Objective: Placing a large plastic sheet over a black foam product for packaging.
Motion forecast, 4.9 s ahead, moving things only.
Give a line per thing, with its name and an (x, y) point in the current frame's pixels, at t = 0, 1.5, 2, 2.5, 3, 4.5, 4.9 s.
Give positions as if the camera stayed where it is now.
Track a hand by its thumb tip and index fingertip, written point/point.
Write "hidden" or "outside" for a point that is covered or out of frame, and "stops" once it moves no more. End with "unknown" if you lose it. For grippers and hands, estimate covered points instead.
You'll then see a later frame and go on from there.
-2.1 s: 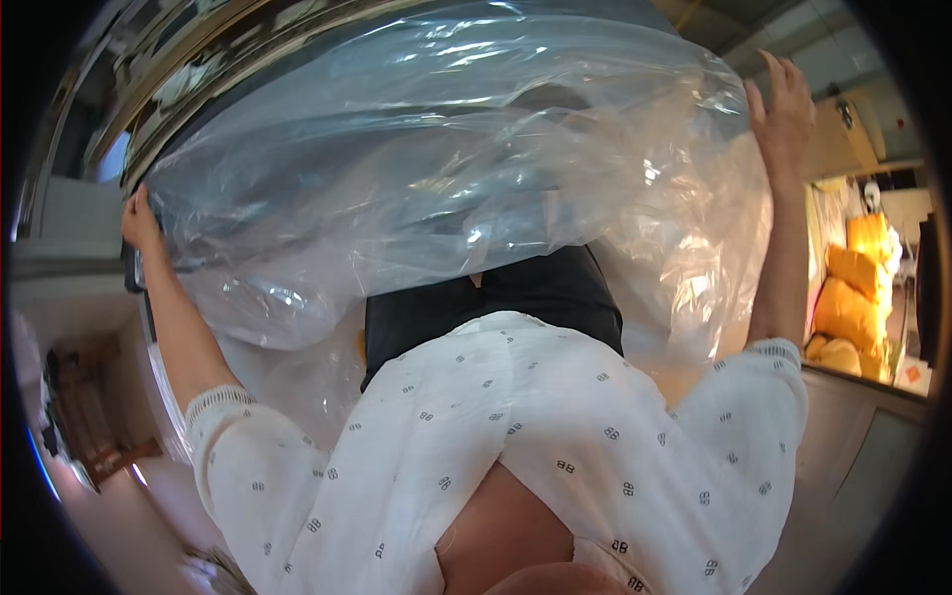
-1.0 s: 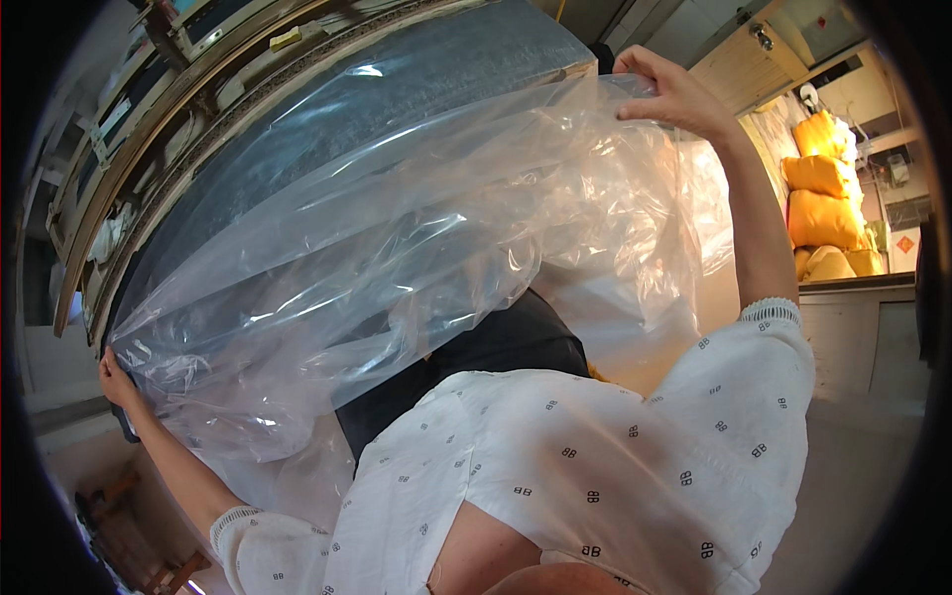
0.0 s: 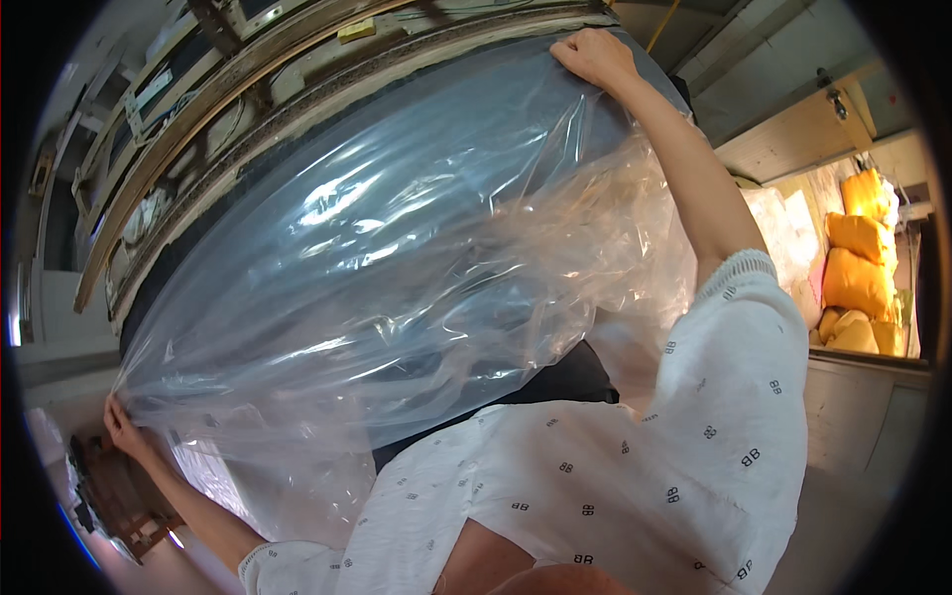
large clear plastic sheet: (409, 268) (379, 251) (384, 239) (380, 240) (407, 273) (459, 382) (469, 255)
left hand: (110, 404)/(109, 395) (114, 291)/(116, 288) (111, 306)/(116, 306) (114, 314)/(119, 316) (87, 347)/(75, 339) (143, 307)/(144, 302) (145, 319)/(145, 319)
right hand: (559, 53)/(569, 59) (576, 8)/(577, 8) (584, 5)/(604, 10) outside/(595, 3) (647, 60)/(636, 74) (780, 307)/(783, 297) unknown

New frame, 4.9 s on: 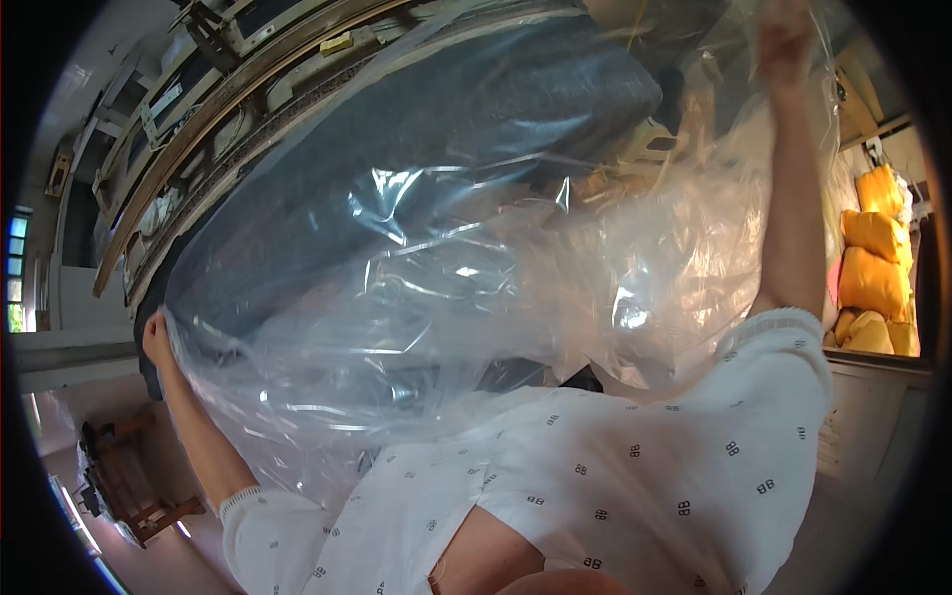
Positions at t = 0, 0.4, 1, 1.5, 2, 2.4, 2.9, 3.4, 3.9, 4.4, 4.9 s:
large clear plastic sheet: (461, 253) (422, 257) (322, 356) (368, 339) (385, 311) (388, 301) (374, 270) (373, 293) (396, 309) (412, 316) (404, 307)
left hand: (157, 319)/(157, 320) (152, 366)/(157, 365) (146, 313)/(150, 316) (152, 294)/(151, 294) (155, 326)/(155, 324) (157, 329)/(158, 329) (154, 347)/(154, 344) (132, 407)/(128, 399) (152, 463)/(146, 452) (219, 488)/(215, 483) (192, 475)/(192, 469)

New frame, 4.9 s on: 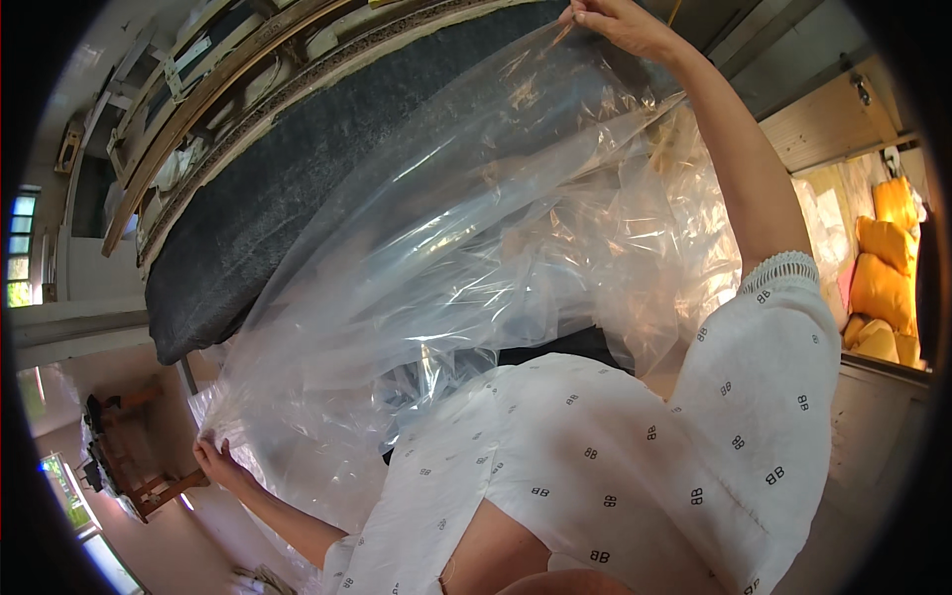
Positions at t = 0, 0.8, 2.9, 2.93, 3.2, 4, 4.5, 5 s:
large clear plastic sheet: (454, 260) (468, 276) (378, 192) (378, 198) (373, 267) (464, 250) (507, 205) (491, 180)
left hand: (202, 441)/(202, 435) (250, 486)/(246, 479) (121, 293)/(123, 289) (108, 315)/(111, 308) (125, 475)/(127, 468) (417, 107)/(414, 79) (473, 80)/(477, 68) (199, 193)/(197, 180)
right hand: (578, 21)/(581, 23) (587, 51)/(588, 39) outside outside (469, 70)/(477, 64) (479, 135)/(461, 99) (527, 137)/(494, 86) (642, 54)/(655, 39)

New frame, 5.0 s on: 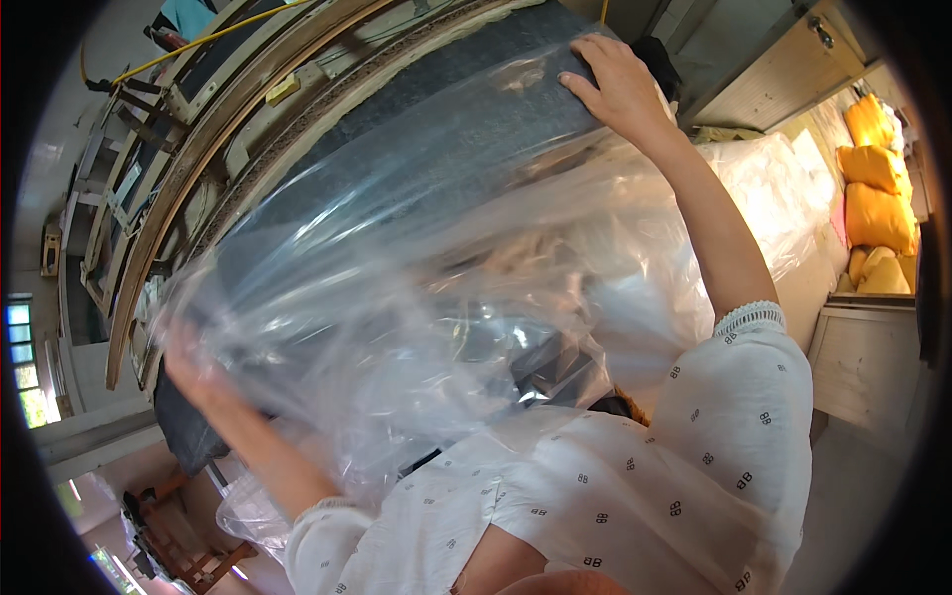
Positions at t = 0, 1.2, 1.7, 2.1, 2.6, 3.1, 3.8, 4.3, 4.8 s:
large clear plastic sheet: (431, 275) (357, 324) (348, 315) (315, 399) (405, 353) (424, 281) (430, 318) (405, 358) (408, 371)
left hand: (169, 334)/(164, 319) (156, 390)/(154, 391) (155, 412)/(156, 412) (147, 395)/(149, 395) (147, 396)/(147, 397) (157, 433)/(163, 433) (188, 503)/(189, 504) (218, 570)/(217, 566) (215, 554)/(215, 554)
right hand: (570, 74)/(581, 50) (572, 7)/(570, 12) (327, 430)/(300, 400) (375, 389)/(334, 296) (704, 297)/(693, 278) (688, 6)/outside (585, 82)/(591, 50) (578, 52)/(580, 41) outside

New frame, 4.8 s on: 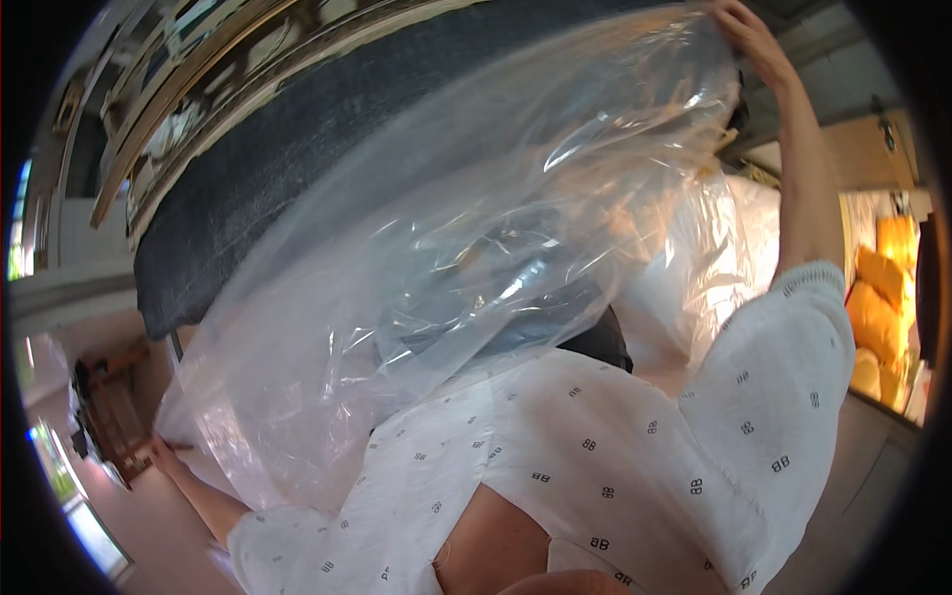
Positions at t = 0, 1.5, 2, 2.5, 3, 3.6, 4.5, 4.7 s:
large clear plastic sheet: (446, 268) (224, 470) (224, 469) (238, 464) (227, 459) (271, 371) (457, 207) (456, 216)
left hand: (153, 432)/(153, 432) (120, 427)/(106, 427) (135, 432)/(122, 427) (160, 412)/(141, 414) (150, 423)/(146, 425) (105, 325)/(101, 322) (144, 305)/(143, 310) (139, 316)/(134, 317)
right hand: (718, 12)/(712, 7) (157, 403)/(146, 387) (181, 410)/(163, 403) (202, 404)/(156, 404) (165, 344)/(136, 330) (418, 264)/(415, 264) (716, 33)/(713, 21) (668, 19)/(669, 0)

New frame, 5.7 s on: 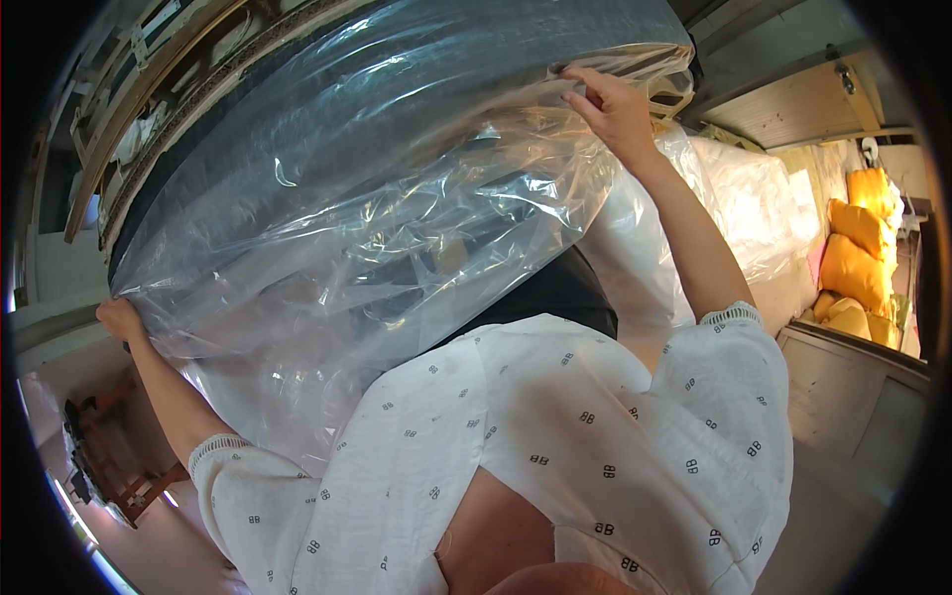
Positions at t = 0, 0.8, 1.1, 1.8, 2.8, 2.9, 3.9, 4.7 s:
large clear plastic sheet: (394, 216) (378, 195) (381, 211) (345, 191) (324, 184) (318, 187) (304, 213) (291, 305)
left hand: (112, 300)/(109, 303) (104, 350)/(106, 348) (124, 438)/(123, 429) (117, 221)/(118, 218) (116, 227)/(118, 226) (112, 237)/(113, 235) (96, 289)/(111, 282) (307, 296)/(255, 292)
right hand: (574, 98)/(573, 82) outside outside outside outside outside outside (282, 286)/(264, 283)

